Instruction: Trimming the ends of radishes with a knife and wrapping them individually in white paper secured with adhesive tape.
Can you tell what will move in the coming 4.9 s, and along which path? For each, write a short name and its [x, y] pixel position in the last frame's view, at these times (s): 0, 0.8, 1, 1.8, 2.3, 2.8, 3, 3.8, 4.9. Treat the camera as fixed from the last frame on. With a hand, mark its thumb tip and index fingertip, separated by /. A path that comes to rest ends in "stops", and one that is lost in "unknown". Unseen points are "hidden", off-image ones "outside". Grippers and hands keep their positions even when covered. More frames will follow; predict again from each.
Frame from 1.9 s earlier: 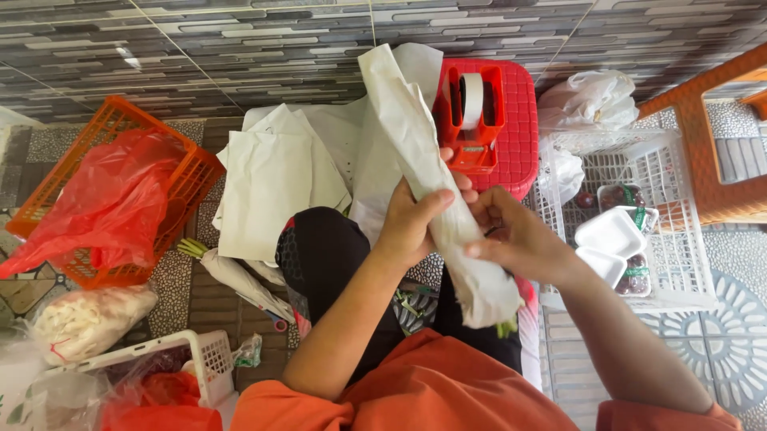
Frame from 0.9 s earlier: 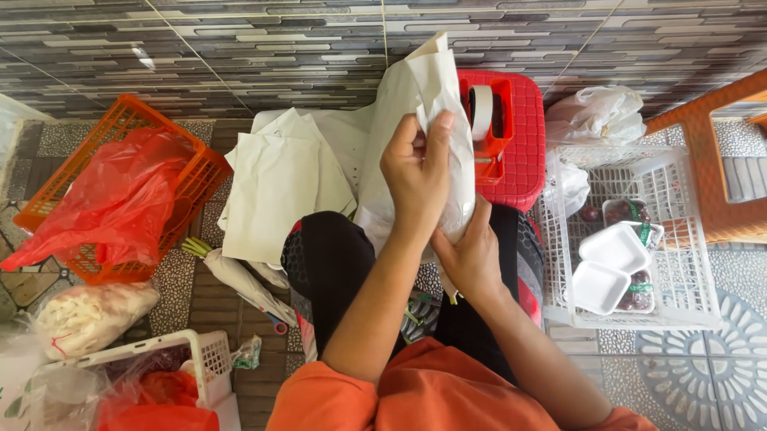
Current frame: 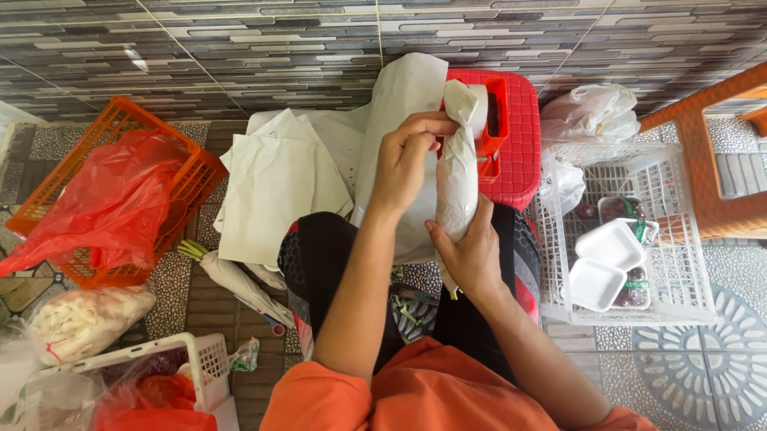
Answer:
green-stemmed vegetable wrapped in white paper: [457, 186] [444, 206] [447, 200] [461, 204] [544, 175] [518, 191] [521, 196] [528, 273] [553, 207]
left hand: [431, 135]/[457, 128] [421, 141]/[447, 142] [437, 157]/[456, 131] [472, 146]/[475, 129] [454, 136]/[449, 122] [479, 170]/[468, 156] [478, 168]/[467, 154] [484, 199]/[491, 205] [475, 216]/[475, 214]
right hand: [424, 225]/[469, 194] [417, 237]/[445, 198] [422, 229]/[453, 190] [453, 183]/[465, 150] [554, 128]/[542, 123] [505, 147]/[493, 147] [512, 153]/[501, 154] [521, 231]/[501, 229] [506, 221]/[498, 189]

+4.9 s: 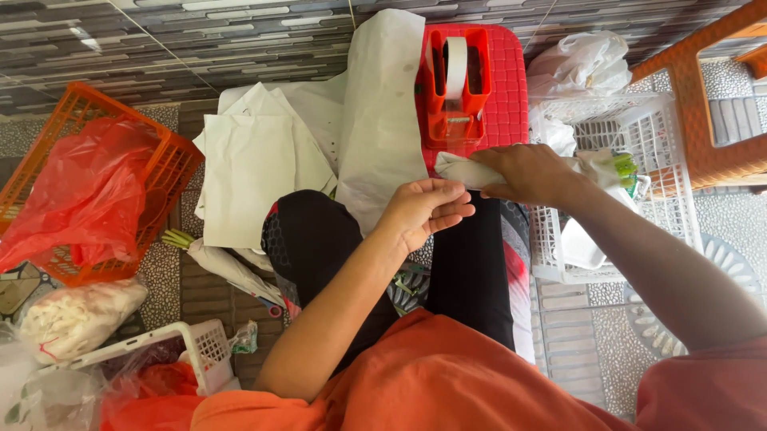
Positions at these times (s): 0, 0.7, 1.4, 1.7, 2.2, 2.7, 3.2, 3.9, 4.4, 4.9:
green-stemmed vegetable wrapped in white paper: [537, 174] [507, 153] [505, 171] [507, 178] [510, 219] [516, 217] [526, 220] [547, 174] [541, 162] [539, 162]
strip of clear adhesive tape: [454, 150] [454, 175] [456, 177] [456, 178] [457, 179] [455, 175] [456, 148] [468, 175] [476, 158] [468, 148]
left hand: [457, 189]/[458, 187] [453, 190]/[449, 185] [452, 165]/[439, 158] [467, 144]/[454, 128] [443, 129]/[458, 141] [462, 128]/[462, 133] [470, 146]/[463, 152] [459, 199]/[458, 201] [469, 180]/[463, 146] [462, 163]/[445, 137]
right hand: [490, 192]/[480, 160] [471, 178]/[465, 140] [469, 196]/[461, 158] [474, 203]/[468, 167] [476, 242]/[472, 205] [474, 237]/[470, 201] [481, 242]/[477, 198] [520, 204]/[518, 125] [528, 188]/[515, 121] [522, 179]/[508, 120]

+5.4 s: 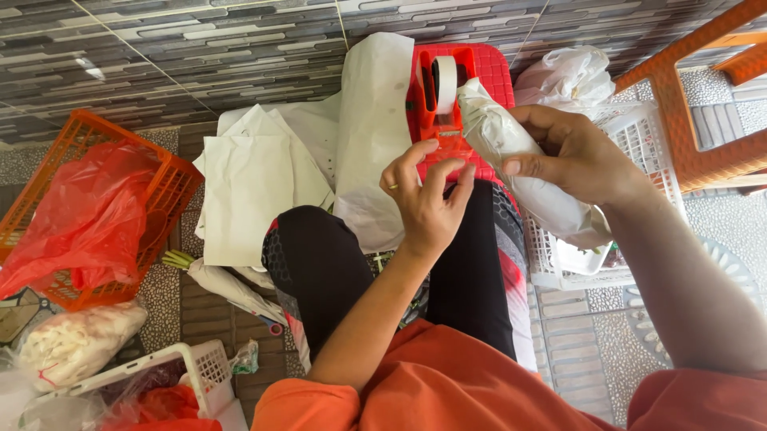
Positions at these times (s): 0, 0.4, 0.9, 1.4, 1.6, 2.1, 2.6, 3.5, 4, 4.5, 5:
green-stemmed vegetable wrapped in white paper: [530, 168] [527, 165] [517, 170] [495, 178] [487, 172] [488, 171] [488, 195] [481, 156] [438, 172] [438, 176] [440, 183]
strip of clear adhesive tape: [458, 147] [454, 151] [443, 155] [456, 152] [453, 155] hidden hidden hidden hidden hidden hidden
left hand: [468, 163]/[461, 163] [439, 177]/[434, 174] [427, 180]/[425, 186] [466, 169]/[463, 169] [460, 165]/[459, 165] [464, 163]/[463, 154] [455, 213]/[440, 174] [455, 271]/[453, 248] [442, 196]/[425, 180] [436, 167]/[440, 173] [415, 184]/[441, 172]
right hand: [509, 173]/[498, 124] [505, 164]/[500, 121] [497, 150]/[489, 122] [465, 169]/[462, 130] [466, 178]/[467, 127] [467, 186]/[472, 136] [475, 223]/[463, 150] [474, 210]/[469, 155] [422, 216]/[448, 185] [420, 212]/[451, 177] [406, 222]/[437, 182]

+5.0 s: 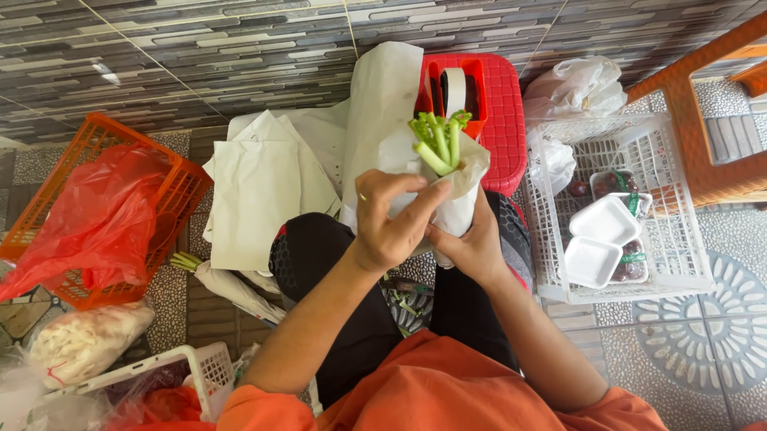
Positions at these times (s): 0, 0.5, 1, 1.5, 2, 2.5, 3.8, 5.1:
green-stemmed vegetable wrapped in white paper: [449, 192] [448, 199] [438, 178] [418, 177] [430, 180] [444, 198] [467, 214] [447, 216]
left hand: [425, 192]/[452, 180] [415, 199]/[431, 196] [449, 172]/[421, 161] [451, 154]/[442, 166] [457, 212]/[461, 209] [391, 190]/[414, 194] [437, 195]/[440, 190] [441, 210]/[446, 146]
right hand: [414, 229]/[446, 190] [408, 248]/[432, 209] [421, 212]/[458, 180] [424, 210]/[449, 176] [424, 226]/[477, 152] [438, 235]/[460, 174] [484, 243]/[487, 164] [437, 254]/[471, 197]

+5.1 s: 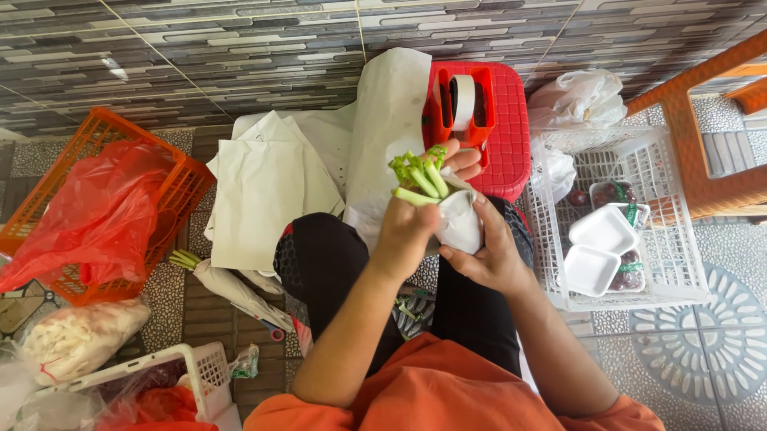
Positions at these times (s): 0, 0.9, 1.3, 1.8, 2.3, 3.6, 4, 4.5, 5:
green-stemmed vegetable wrapped in white paper: [453, 215] [443, 208] [453, 214] [486, 169] [495, 166] [500, 245] [503, 253] [533, 227] [517, 190]
left hand: [452, 211]/[455, 145] [463, 193]/[452, 176] [440, 189]/[454, 162] [425, 146]/[433, 133] [464, 162]/[450, 148] [459, 163]/[445, 156] [457, 194]/[463, 187] [469, 184]/[469, 172] [474, 187]/[458, 163]
right hand: [440, 254]/[476, 197] [431, 249]/[466, 167] [444, 245]/[460, 182] [479, 170]/[484, 128] [503, 134]/[478, 168] [513, 220]/[484, 210] [517, 231]/[478, 210] [533, 257]/[524, 209] [510, 221]/[502, 189]

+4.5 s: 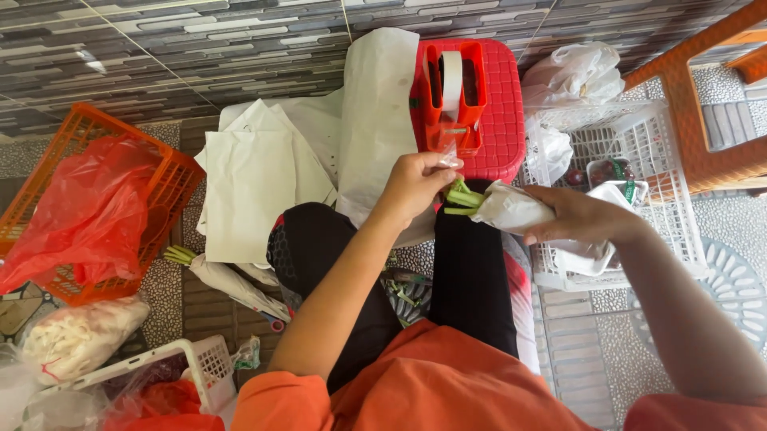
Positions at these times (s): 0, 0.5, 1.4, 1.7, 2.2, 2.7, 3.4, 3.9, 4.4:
green-stemmed vegetable wrapped in white paper: [525, 215] [507, 179] [478, 166] [481, 160] [478, 165] [484, 174] [489, 220] [492, 215] [493, 215]
strip of clear adhesive tape: [451, 150] [454, 147] [455, 189] [452, 185] hidden hidden [462, 186] [462, 181] [461, 172]
left hand: [458, 175]/[458, 163] [462, 177]/[446, 154] [454, 200]/[449, 190] [452, 203]/[447, 196] [450, 179]/[432, 157] [456, 157]/[448, 137] [459, 132]/[472, 154] [469, 138]/[476, 150] [465, 152]/[466, 160]
right hand: [526, 246]/[516, 198] [501, 211]/[492, 178] [480, 195]/[467, 161] [481, 187]/[470, 154] [477, 192]/[464, 158] [482, 200]/[467, 166] [494, 249]/[481, 222] [493, 243]/[483, 211] [493, 238]/[483, 200]

